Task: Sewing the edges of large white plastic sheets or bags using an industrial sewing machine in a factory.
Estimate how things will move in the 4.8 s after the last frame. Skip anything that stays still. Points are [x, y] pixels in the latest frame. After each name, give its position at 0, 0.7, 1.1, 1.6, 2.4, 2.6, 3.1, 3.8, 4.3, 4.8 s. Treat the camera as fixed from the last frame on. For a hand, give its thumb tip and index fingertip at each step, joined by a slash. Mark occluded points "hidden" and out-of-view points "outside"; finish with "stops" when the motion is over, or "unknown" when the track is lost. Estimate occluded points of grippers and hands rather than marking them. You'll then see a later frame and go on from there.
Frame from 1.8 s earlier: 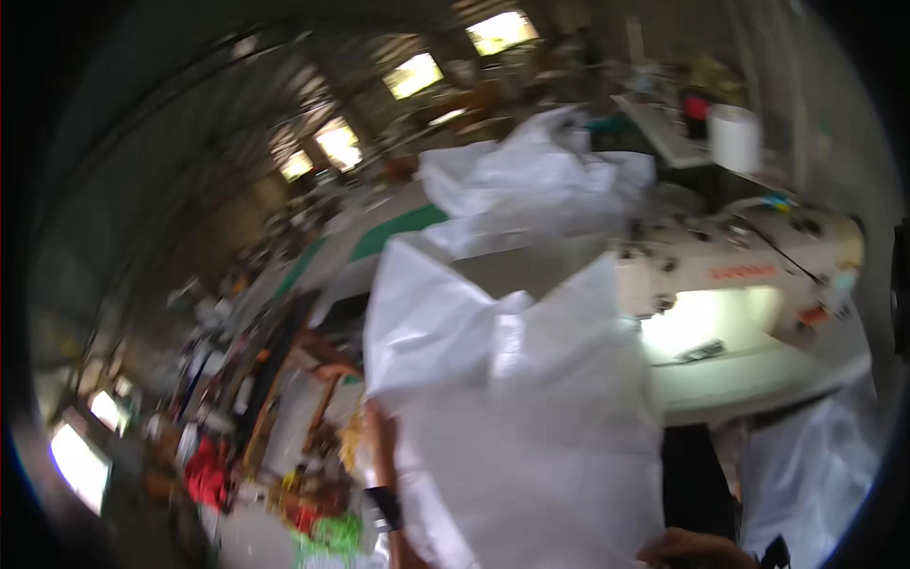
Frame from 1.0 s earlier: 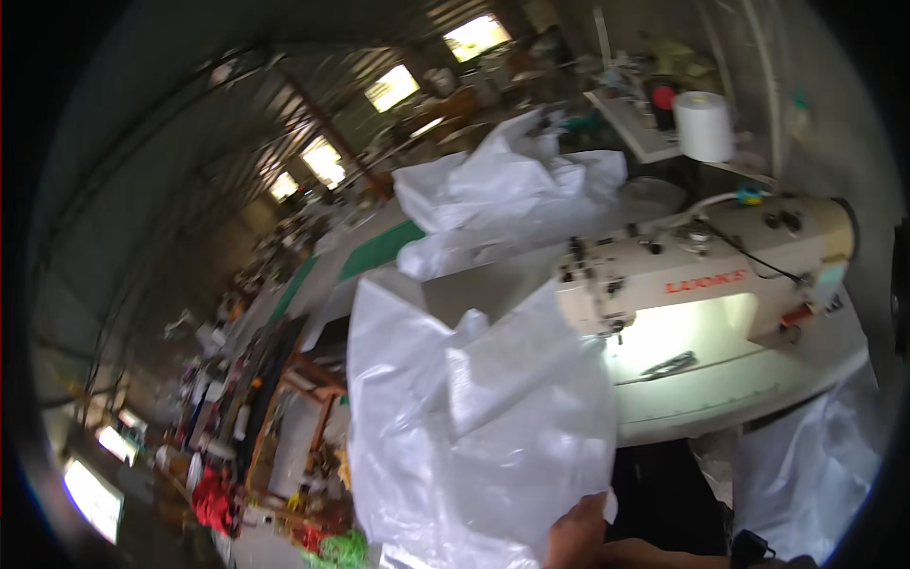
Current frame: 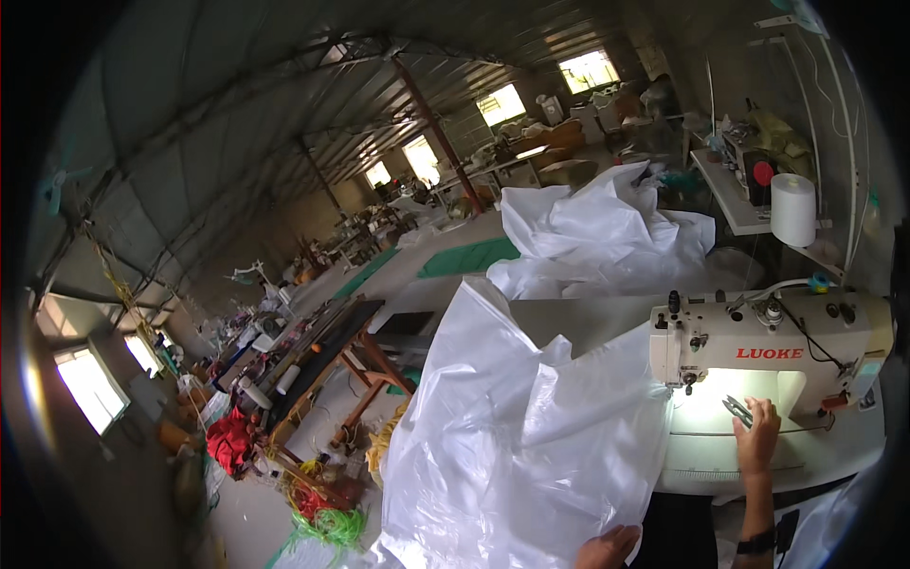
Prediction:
large white plastic bag: [526, 441] [519, 449] [519, 452] [544, 460] [554, 455] [555, 456] [558, 458] [559, 449] [564, 415] [572, 416]
left hand: [633, 539]/[634, 533] [635, 551]/[638, 542] outside/[624, 562] outside outside [588, 561]/[592, 539] outside [607, 491]/[611, 463] [626, 409]/[624, 384] [579, 438]/[575, 413]
right hand: [734, 423]/[746, 403] [564, 530]/[566, 478] [673, 528]/[669, 529] [612, 546]/[601, 541] [643, 544]/[651, 527] [636, 555]/[638, 545] [632, 560]/[624, 558] [628, 553]/[641, 516] [651, 459]/[662, 432] [615, 552]/[618, 546]

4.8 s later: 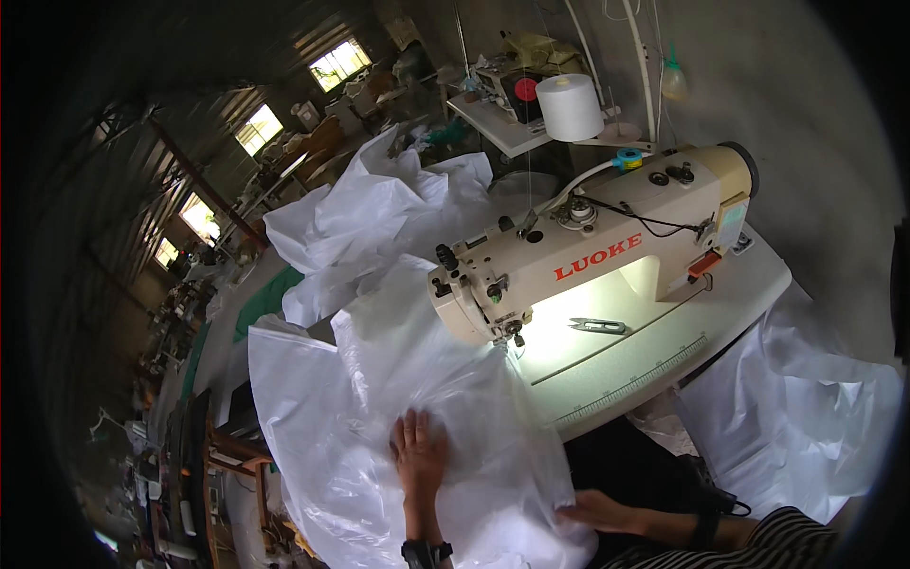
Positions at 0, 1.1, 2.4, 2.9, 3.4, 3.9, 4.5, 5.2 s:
large white plastic bag: [419, 420] [425, 455] [424, 439] [428, 439] [431, 447] [438, 449] [442, 455] [433, 458]
left hand: [442, 435]/[422, 413] outside/[484, 566] [426, 440]/[398, 420] [535, 534]/[529, 509] [461, 457]/[442, 431] [461, 493]/[435, 465] [461, 562]/[444, 542] outside
right hand: [564, 513]/[562, 505] [599, 516]/[607, 468] [567, 503]/[573, 487] [591, 532]/[592, 529] [579, 529]/[573, 531] [607, 488]/[607, 473] [549, 415]/[554, 413] [541, 420]/[544, 412]

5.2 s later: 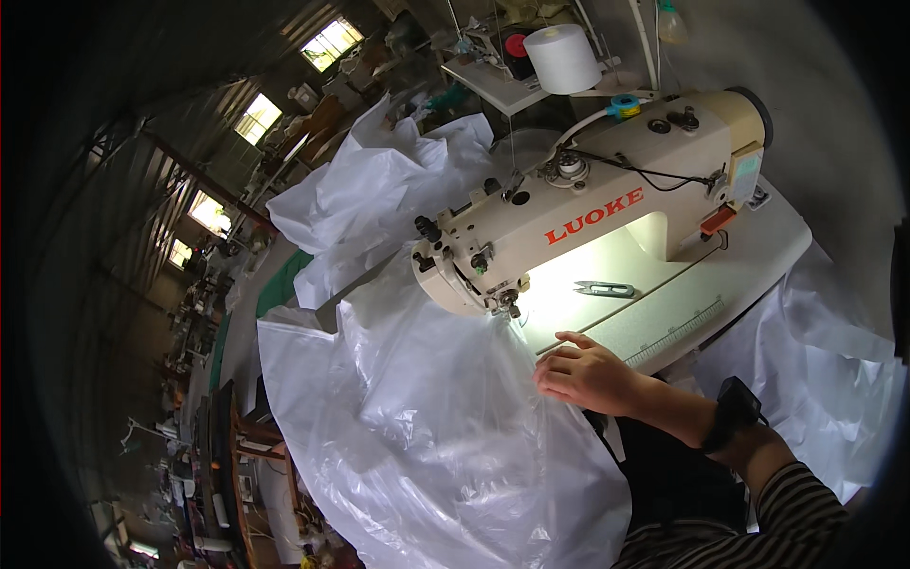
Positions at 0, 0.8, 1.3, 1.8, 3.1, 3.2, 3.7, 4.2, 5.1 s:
large white plastic bag: [441, 434] [435, 415] [438, 412] [439, 417] [426, 414] [427, 412] [435, 415] [436, 416] [418, 397]
left hand: outside [522, 403]/[518, 399] [542, 413]/[543, 409] [549, 432]/[556, 418] [524, 446]/[515, 427] [536, 467]/[526, 450] [568, 472]/[568, 474] [532, 446]/[512, 428] [471, 391]/[446, 367]
right hand: [546, 393]/[548, 385] [545, 416]/[543, 390] [588, 429]/[599, 412] [579, 447]/[570, 410] [578, 457]/[581, 420] [586, 466]/[587, 437] [599, 462]/[605, 456] [587, 442]/[579, 409] [558, 419]/[545, 385]

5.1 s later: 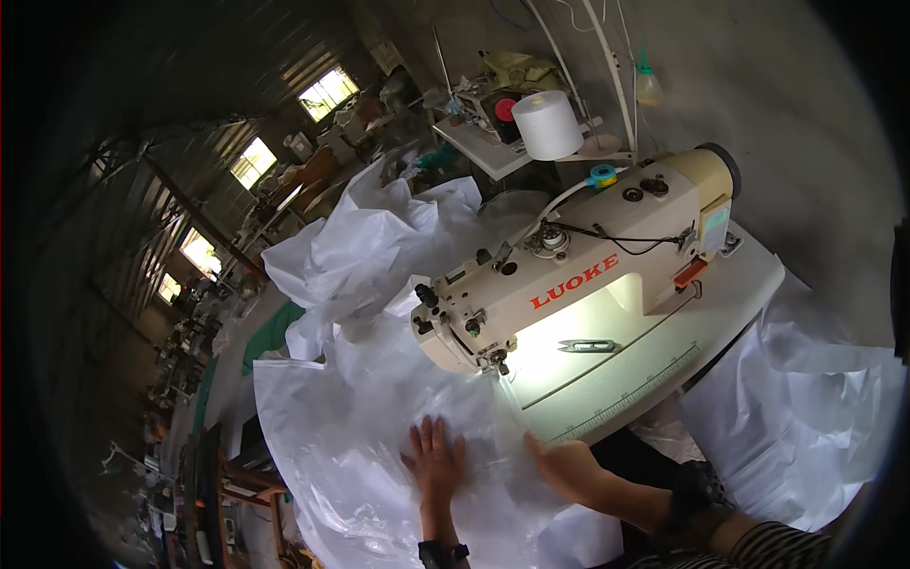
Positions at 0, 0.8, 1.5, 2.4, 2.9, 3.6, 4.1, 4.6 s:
large white plastic bag: [412, 448] [424, 445] [427, 452] [418, 455] [404, 440] [404, 436] stops
left hand: [462, 443]/[439, 422] [440, 517]/[427, 498] [522, 535]/[516, 533] [497, 551]/[507, 547] [446, 566]/[455, 564] [428, 476]/[412, 450] [462, 512]/[444, 485] [464, 514]/[437, 483]
right hand: [548, 466]/[534, 435] [583, 528]/[580, 516] [595, 518]/[600, 509] [583, 509]/[560, 476] [535, 439]/[525, 407] [569, 478]/[560, 443] [570, 476]/[560, 442] [537, 431]/[541, 428]

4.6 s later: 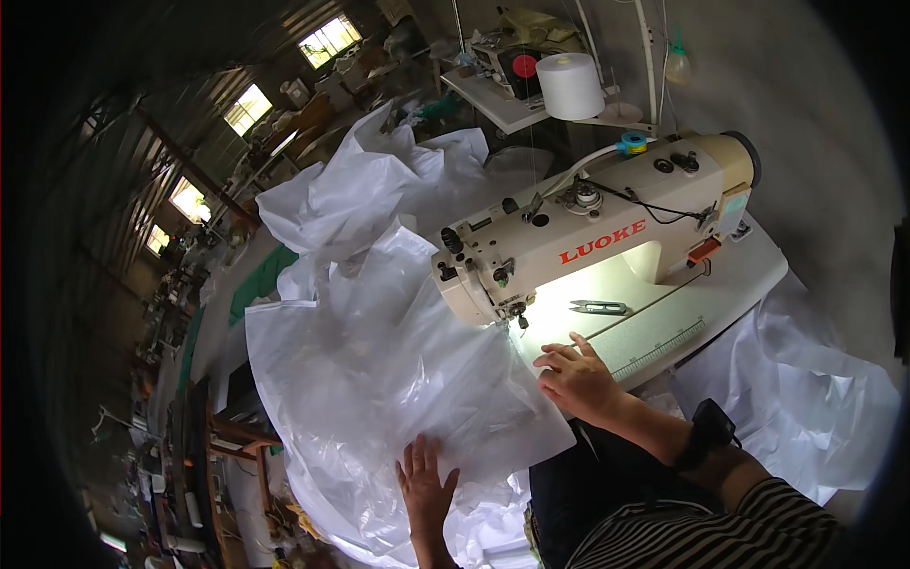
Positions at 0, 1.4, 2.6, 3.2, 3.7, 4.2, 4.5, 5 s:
large white plastic bag: [402, 384] [399, 388] [401, 383] [393, 381] [385, 381] [385, 373] stops
left hand: [463, 471]/[437, 439] [469, 443]/[455, 421] [536, 438]/[548, 425] [539, 437]/[546, 418] [510, 401]/[521, 383] [516, 395]/[519, 381] [516, 397]/[519, 382] [522, 381]/[522, 373]
right hand: [544, 390]/[548, 386] [532, 382]/[527, 372] [572, 431]/[569, 416] [568, 435]/[559, 417] [543, 404]/[543, 388] [547, 387]/[540, 375] [549, 382]/[544, 377] [540, 376]/[540, 372]

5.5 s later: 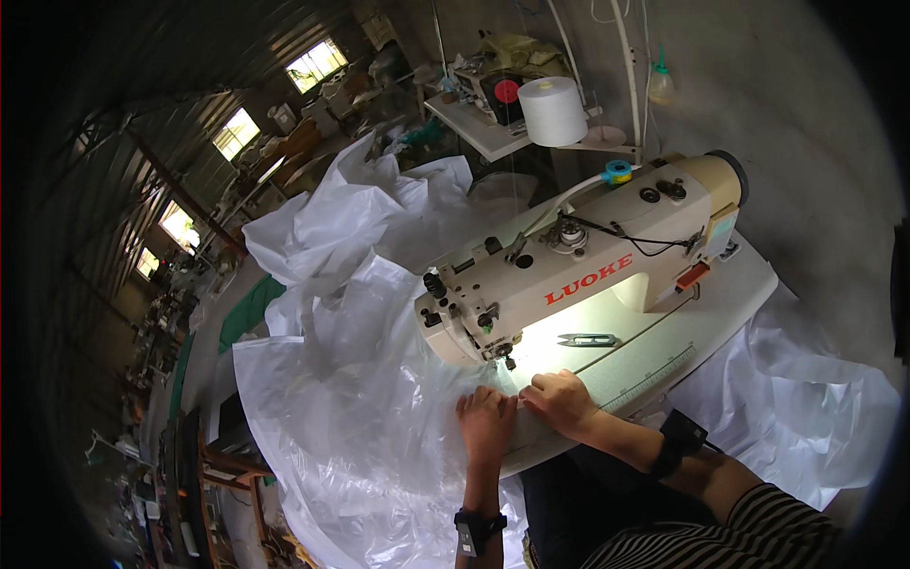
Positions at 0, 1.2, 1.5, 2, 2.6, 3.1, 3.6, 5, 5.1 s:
large white plastic bag: [373, 410] [360, 401] [361, 397] [361, 396] [365, 416] [364, 412] [367, 503] [367, 492] [357, 495]
left hand: [511, 400]/[503, 404] [484, 380]/[478, 378] [484, 376]/[476, 374] [484, 374]/[471, 370] [371, 482]/[355, 459] [320, 475]/[289, 467] outside [331, 508]/[325, 499] [441, 547]/[442, 533]
right hand: [527, 399]/[531, 399] [520, 378]/[516, 372] [521, 376]/[516, 370] [521, 373]/[514, 368] [516, 507]/[511, 503] [488, 499]/[482, 497] [525, 490]/[515, 491] [415, 524]/[399, 502] [385, 515]/[367, 492]

